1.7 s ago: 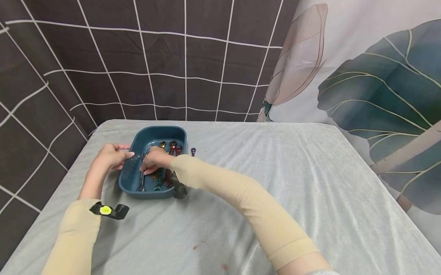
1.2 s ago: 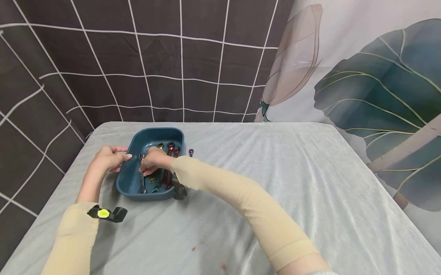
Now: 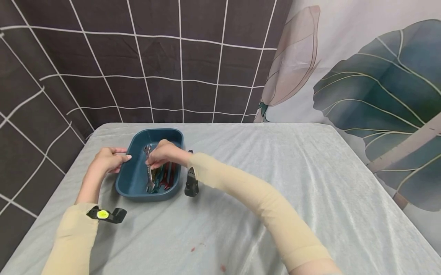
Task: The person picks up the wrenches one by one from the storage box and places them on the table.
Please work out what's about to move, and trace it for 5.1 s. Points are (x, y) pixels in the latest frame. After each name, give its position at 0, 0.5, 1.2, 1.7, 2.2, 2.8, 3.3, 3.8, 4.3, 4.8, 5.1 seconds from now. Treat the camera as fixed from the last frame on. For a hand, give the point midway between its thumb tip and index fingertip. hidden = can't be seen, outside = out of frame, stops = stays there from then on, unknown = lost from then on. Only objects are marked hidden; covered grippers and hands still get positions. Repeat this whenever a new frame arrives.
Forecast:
silver wrench: (149, 168) (153, 165) (164, 163) (171, 160) (175, 159) (184, 161) (189, 163) (194, 164) stops
right hand: (149, 165) (153, 161) (163, 157) (172, 153) (176, 152) (185, 154) (189, 156) (195, 158) (198, 159) stops

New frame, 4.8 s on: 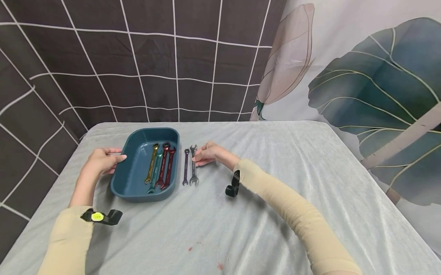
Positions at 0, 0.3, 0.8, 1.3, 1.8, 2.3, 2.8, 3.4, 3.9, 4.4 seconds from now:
right hand: (195, 159) (195, 160) (195, 161) (196, 162) (196, 160) (196, 155) (192, 152) (187, 148) (179, 145) (169, 141)

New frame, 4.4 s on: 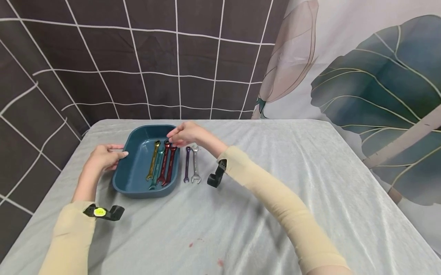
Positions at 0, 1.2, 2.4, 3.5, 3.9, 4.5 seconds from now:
right hand: (170, 139) (151, 142) (145, 148) (154, 155) stops

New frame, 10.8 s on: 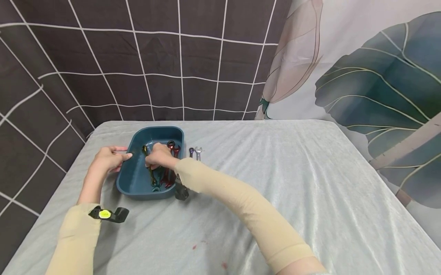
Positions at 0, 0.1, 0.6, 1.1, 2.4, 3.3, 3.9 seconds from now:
gold wrench: (150, 166) (150, 166) (149, 163) (151, 161) (157, 157) (170, 151) (179, 149)
right hand: (150, 165) (150, 165) (148, 164) (151, 163) (156, 155) (169, 148) (179, 146)

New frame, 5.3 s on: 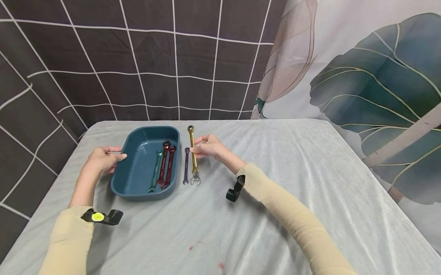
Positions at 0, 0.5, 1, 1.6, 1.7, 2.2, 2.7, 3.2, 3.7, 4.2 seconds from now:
gold wrench: (194, 151) (197, 153) (200, 156) (202, 158) (202, 159) (202, 160) stops
right hand: (194, 147) (197, 150) (200, 153) (203, 155) (203, 156) (204, 157) stops

